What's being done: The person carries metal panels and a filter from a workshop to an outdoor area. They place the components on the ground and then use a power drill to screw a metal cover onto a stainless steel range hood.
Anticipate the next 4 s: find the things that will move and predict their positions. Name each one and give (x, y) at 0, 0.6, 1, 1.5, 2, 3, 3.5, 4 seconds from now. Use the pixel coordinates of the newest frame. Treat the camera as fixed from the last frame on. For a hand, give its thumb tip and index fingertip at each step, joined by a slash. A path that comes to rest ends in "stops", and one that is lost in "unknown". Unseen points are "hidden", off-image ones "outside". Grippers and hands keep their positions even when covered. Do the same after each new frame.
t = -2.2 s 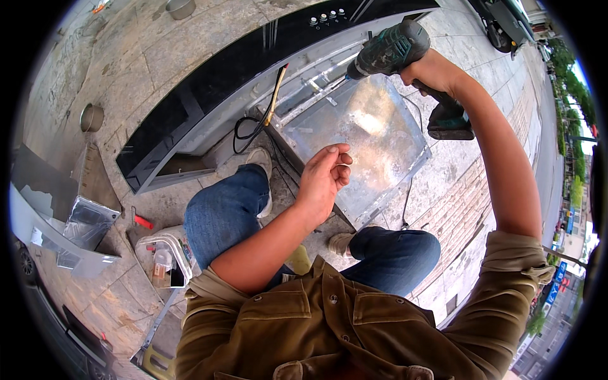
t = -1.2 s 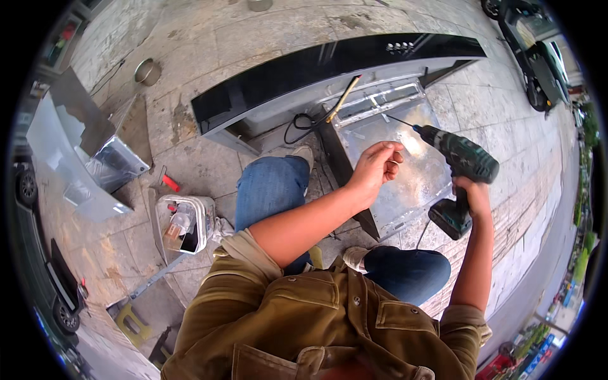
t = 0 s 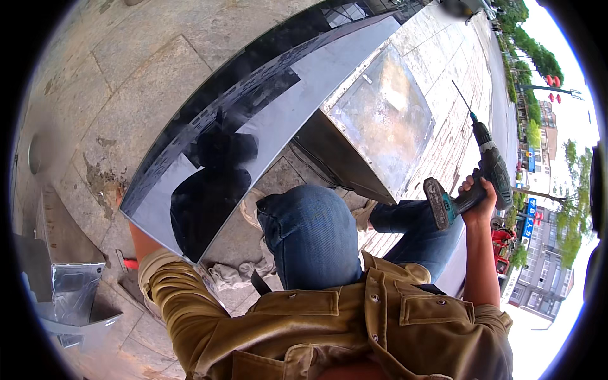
teal and black cordless drill: (488, 171) (480, 165) (481, 189) (480, 228) (475, 229) (449, 140) (453, 100) (458, 80)
small screw: hidden hidden hidden (461, 179) (475, 170) hidden hidden hidden
left hand: (131, 191)/(125, 191) (138, 200)/(134, 198) (117, 256)/(113, 252) (453, 187)/(447, 181) (482, 159)/(475, 163) (400, 118)/(375, 103) (401, 101)/(368, 84) (404, 96)/(367, 79)
right hand: (484, 180)/(476, 176) (475, 174)/(466, 168) (475, 205)/(464, 185) (474, 250)/(464, 230) (472, 245)/(462, 230) (444, 160)/(442, 155) (456, 123)/(452, 117) (463, 105)/(461, 100)

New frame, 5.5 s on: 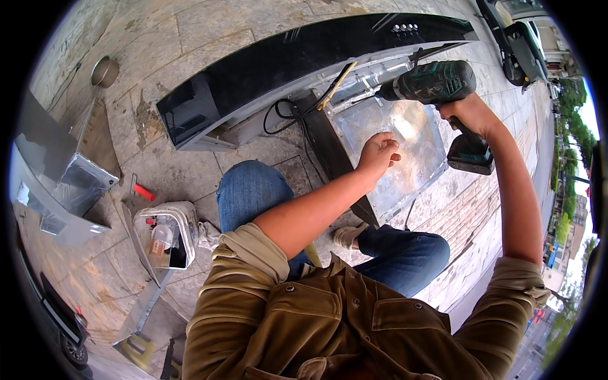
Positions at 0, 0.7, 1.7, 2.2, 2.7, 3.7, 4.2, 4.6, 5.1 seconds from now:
teal and black cordless drill: (439, 87) (430, 89) outside (204, 221) (208, 221) (202, 220) (238, 261) hidden hidden
right hand: (446, 113)/(448, 112) (440, 123)/(438, 112) (484, 232)/(501, 210) (421, 222)/(422, 213) (412, 224)/(411, 218) (408, 223)/(406, 216) (400, 207)/(392, 203) (394, 203)/(388, 201) (392, 201)/(389, 202)

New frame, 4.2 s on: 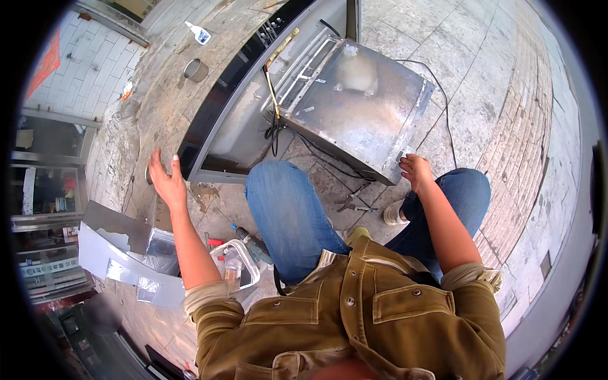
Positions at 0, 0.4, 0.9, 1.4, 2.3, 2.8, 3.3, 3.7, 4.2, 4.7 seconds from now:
stainless steel range hood with black front: (313, 95) (314, 95) (315, 96) (316, 107) (325, 118) (327, 117) (323, 109) (311, 94) (290, 84) (281, 73)
left hand: (174, 158)/(157, 149) (211, 146)/(186, 130) (211, 144)/(187, 129) (211, 142)/(189, 127) (206, 134)/(189, 127) (375, 158)/(364, 142) (314, 108)/(310, 92) (279, 76)/(269, 71) (214, 58)/(222, 53) (198, 56)/(207, 50)
right hand: (408, 154)/(404, 155) (401, 153)/(399, 155) (401, 153)/(400, 156) (402, 147)/(403, 153) (412, 141)/(406, 150) (397, 117)/(381, 132) (423, 85)/(422, 76) (378, 97)/(378, 85) (340, 68)/(342, 57) (313, 52)/(320, 48)

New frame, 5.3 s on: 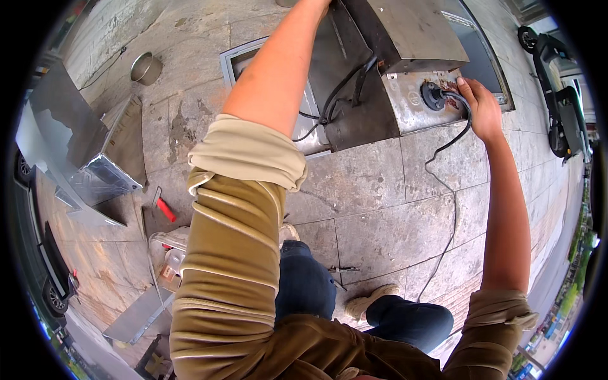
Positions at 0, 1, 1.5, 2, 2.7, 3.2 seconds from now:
stainless steel range hood with black front: (380, 66) (383, 72) (381, 33) (401, 36) (402, 31) (362, 33)
left hand: outside outside outside outside (226, 358)/(226, 346) outside
right hand: (463, 80)/(462, 82) (464, 84)/(466, 75) (463, 96)/(469, 78) (459, 97)/(466, 81) (483, 88)/(480, 70) (488, 87)/(474, 69)

